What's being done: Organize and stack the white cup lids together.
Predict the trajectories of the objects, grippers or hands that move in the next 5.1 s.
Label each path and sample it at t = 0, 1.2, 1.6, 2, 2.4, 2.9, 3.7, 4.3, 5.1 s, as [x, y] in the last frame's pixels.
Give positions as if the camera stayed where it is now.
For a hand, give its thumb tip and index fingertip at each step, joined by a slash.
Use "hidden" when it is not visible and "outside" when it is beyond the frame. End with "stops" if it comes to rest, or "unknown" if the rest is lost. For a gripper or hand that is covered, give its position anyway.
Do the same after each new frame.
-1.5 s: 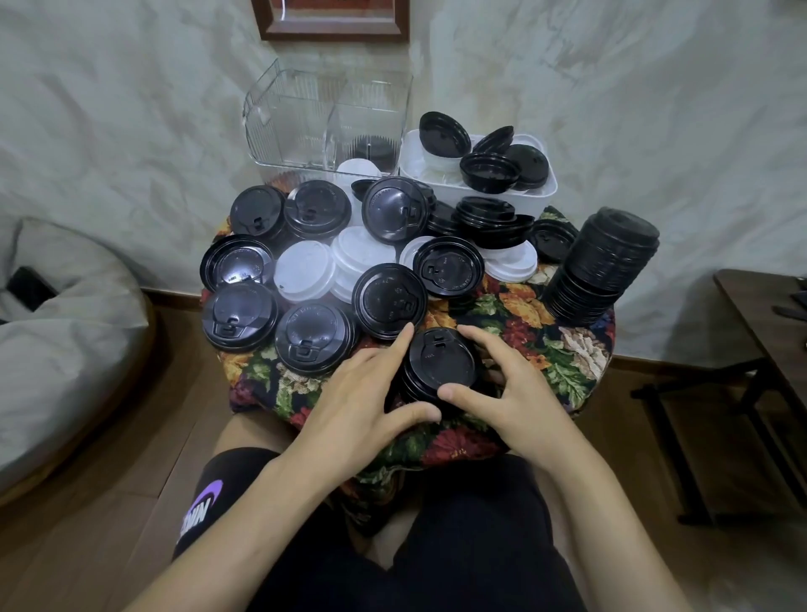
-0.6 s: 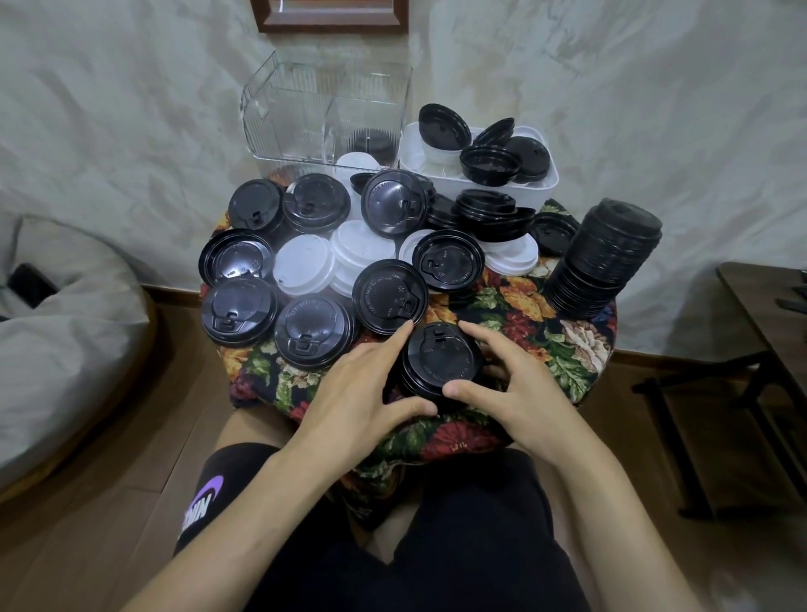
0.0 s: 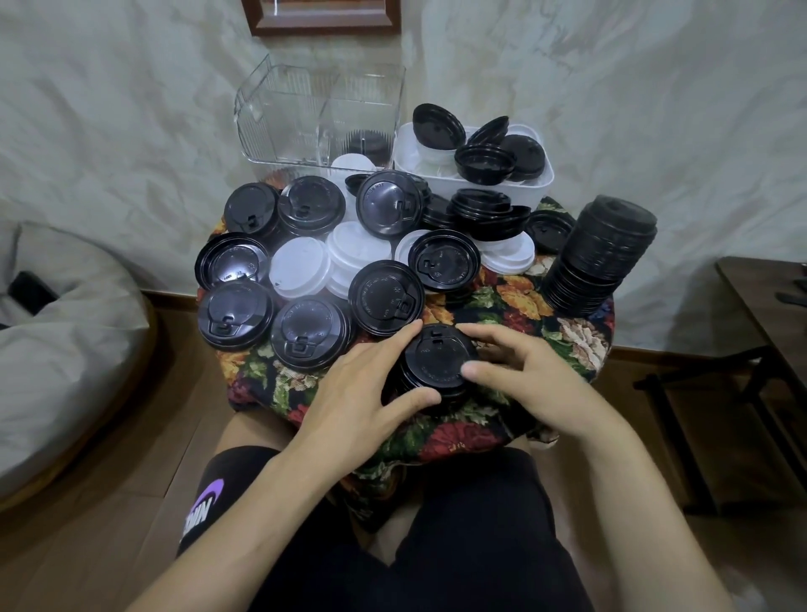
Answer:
short stack of black cup lids: [438, 365] [438, 365] [438, 365] [435, 375] [434, 375] [436, 374] [441, 367] [435, 352] [434, 349]
black cup lid: [386, 298] [480, 294] [479, 295] [438, 336] [442, 350] [441, 353] [448, 353] [440, 336] [437, 333]
white cup lid: hidden [464, 307] [475, 299] [475, 299] [475, 299] [475, 299] [478, 300] [503, 281] [498, 274]
left hand: [437, 389]/[415, 314] [437, 388]/[415, 318] [439, 389]/[416, 318] [440, 389]/[420, 331] [443, 389]/[418, 318] [431, 382]/[411, 313] [463, 399]/[425, 321] [457, 375]/[415, 306] [456, 378]/[415, 305]
right hand: [461, 371]/[450, 330] [509, 295]/[505, 287] [509, 293]/[509, 280] [475, 360]/[463, 330] [457, 378]/[470, 349] [451, 385]/[454, 324] [479, 344]/[470, 319] [500, 315]/[502, 319] [455, 283]/[444, 271]

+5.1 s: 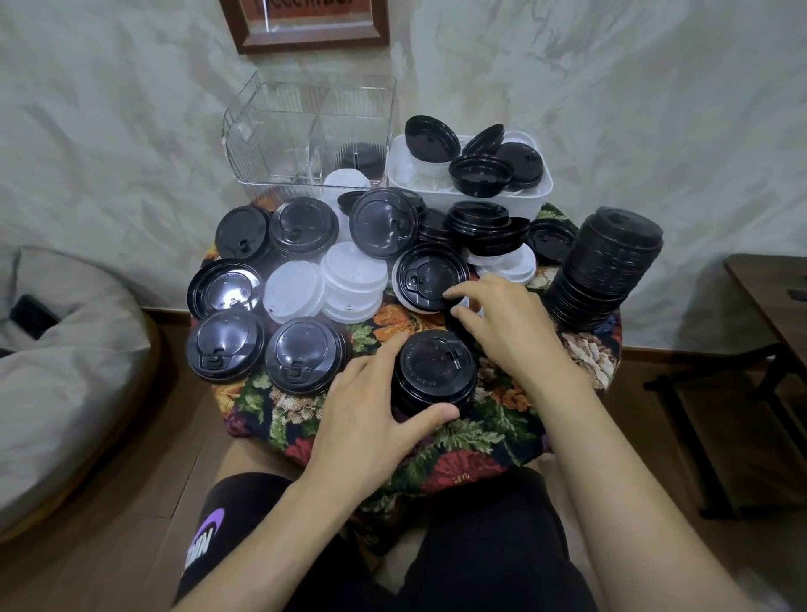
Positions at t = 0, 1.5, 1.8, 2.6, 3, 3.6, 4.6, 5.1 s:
black cup lid: [431, 278] [479, 318] [480, 322] [450, 353] [456, 352] [439, 358] stops
left hand: [458, 409]/[413, 330] [458, 405]/[412, 331] [457, 406]/[413, 331] [457, 413]/[419, 323] [451, 410]/[399, 318] [444, 404]/[386, 313] [448, 391]/[407, 314] [453, 395]/[418, 322]
right hand: [454, 303]/[443, 290] [499, 315]/[506, 280] [484, 333]/[480, 290] [448, 382]/[447, 329] [455, 374]/[458, 327] [434, 387]/[437, 331] [464, 375]/[450, 333] [481, 264]/[470, 245]

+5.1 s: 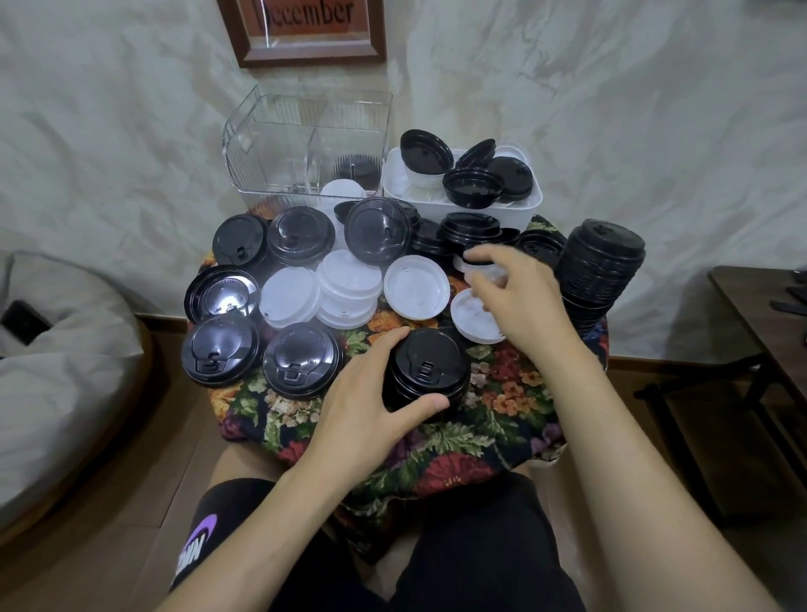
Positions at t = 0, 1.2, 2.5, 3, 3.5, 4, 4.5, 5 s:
black cup lid: [470, 227] [447, 255] [430, 356] stops
left hand: [444, 399]/[411, 327] [443, 398]/[409, 326] [437, 399]/[402, 323] [436, 406]/[407, 323] [436, 414]/[400, 319] [436, 414]/[408, 319] [430, 397]/[409, 325] [429, 396]/[408, 324]
right hand: [472, 272]/[462, 254] [451, 274]/[460, 253] [438, 387]/[442, 317] [435, 387]/[442, 322] [425, 392]/[435, 320] [416, 391]/[437, 331] [486, 326]/[488, 302] [475, 330]/[474, 326]

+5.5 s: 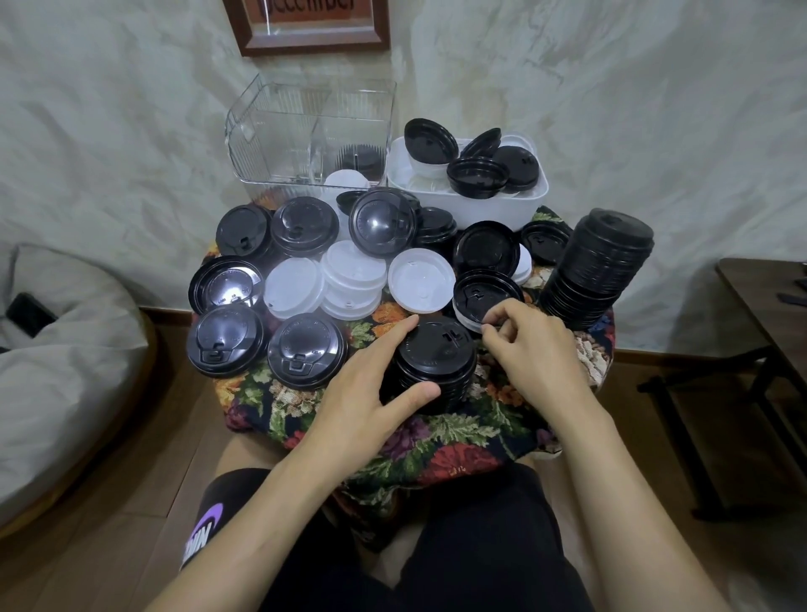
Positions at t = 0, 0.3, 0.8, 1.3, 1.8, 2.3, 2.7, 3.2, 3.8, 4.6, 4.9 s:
black cup lid: [488, 298] [484, 298] [477, 298] [453, 332] [445, 336] [435, 344] stops
left hand: [435, 384]/[414, 315] [436, 386]/[415, 314] [437, 384]/[414, 315] [439, 384]/[413, 307] [440, 380]/[426, 315] [442, 386]/[429, 321] [444, 400]/[414, 307] [443, 402]/[417, 319] [441, 395]/[408, 311] [436, 381]/[409, 311] [436, 381]/[409, 311]
right hand: [488, 324]/[485, 327] [486, 324]/[486, 328] [482, 315]/[489, 323] [489, 332]/[490, 363] [480, 359]/[458, 314] [438, 382]/[445, 308] [439, 380]/[444, 310] [433, 385]/[438, 313] [426, 383]/[441, 311] [481, 283]/[475, 288] [479, 281]/[475, 282]

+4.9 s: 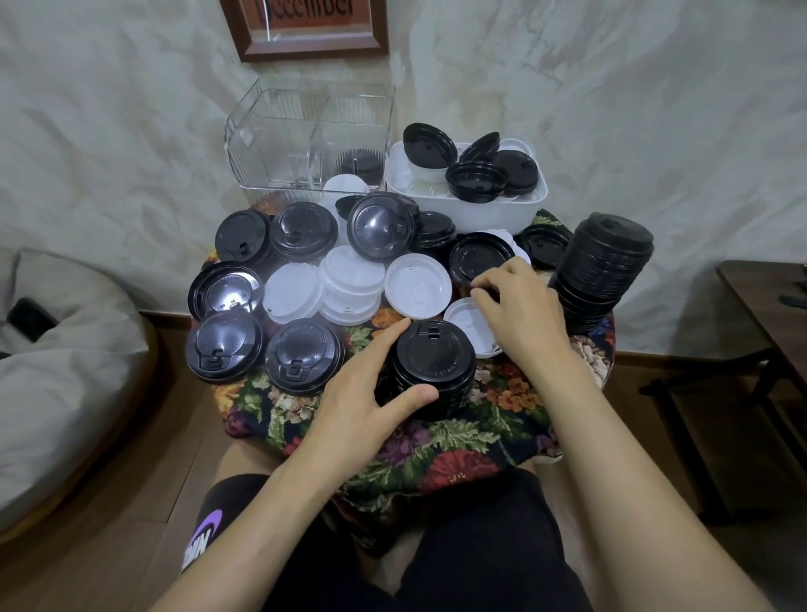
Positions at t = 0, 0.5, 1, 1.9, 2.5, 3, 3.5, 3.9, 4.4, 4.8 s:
black cup lid: [482, 261] [468, 277] [451, 340] [437, 351] stops
left hand: [434, 386]/[408, 316] [436, 386]/[407, 316] [436, 388]/[410, 313] [432, 391]/[407, 314] [434, 401]/[408, 314] [436, 400]/[407, 312] [436, 404]/[405, 313] [433, 406]/[407, 311] [434, 403]/[408, 315] [429, 381]/[406, 314]
right hand: [478, 286]/[474, 286] [488, 295]/[488, 287] [475, 324]/[464, 302] [429, 380]/[440, 306] [429, 381]/[435, 311] [430, 383]/[437, 313] [424, 385]/[434, 302] [421, 383]/[433, 306] [422, 388]/[438, 309] [443, 385]/[443, 318]

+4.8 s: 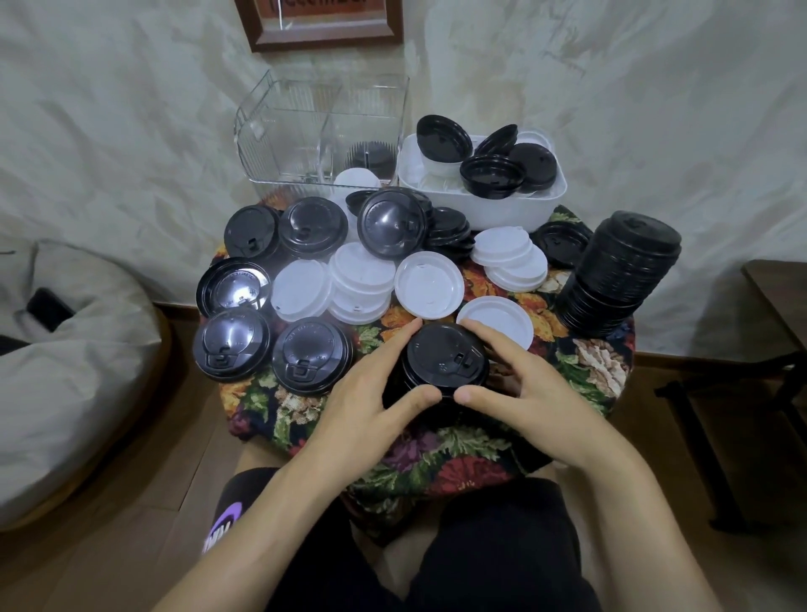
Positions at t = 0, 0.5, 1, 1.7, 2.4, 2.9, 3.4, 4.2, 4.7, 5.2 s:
short stack of black cup lids: [441, 377] [439, 374] [426, 357] [426, 362] stops
black cup lid: [446, 357] [445, 355] [429, 338] hidden hidden hidden hidden hidden hidden hidden
black cup lid: [393, 223] [393, 223] [392, 222] [428, 332] [429, 336] [431, 338] [431, 339] [431, 335] hidden hidden
black cup lid: hidden hidden hidden [399, 203] [399, 203] [399, 203] [399, 203] [435, 226] [430, 334] [432, 335]
left hand: [439, 387]/[416, 316] [452, 406]/[422, 314] [441, 383]/[401, 297] [441, 384]/[399, 298] [428, 368]/[403, 304] [432, 368]/[412, 309] [443, 374]/[414, 301] [441, 376]/[404, 298] [439, 380]/[395, 288] [430, 368]/[404, 300]
right hand: [454, 393]/[454, 321] [458, 378]/[449, 319] [401, 228]/[419, 198] [448, 324]/[443, 305] [443, 346]/[442, 302] [444, 352]/[442, 301] [443, 267]/[437, 268] [444, 246]/[447, 219] [441, 370]/[437, 329] [441, 366]/[442, 315]

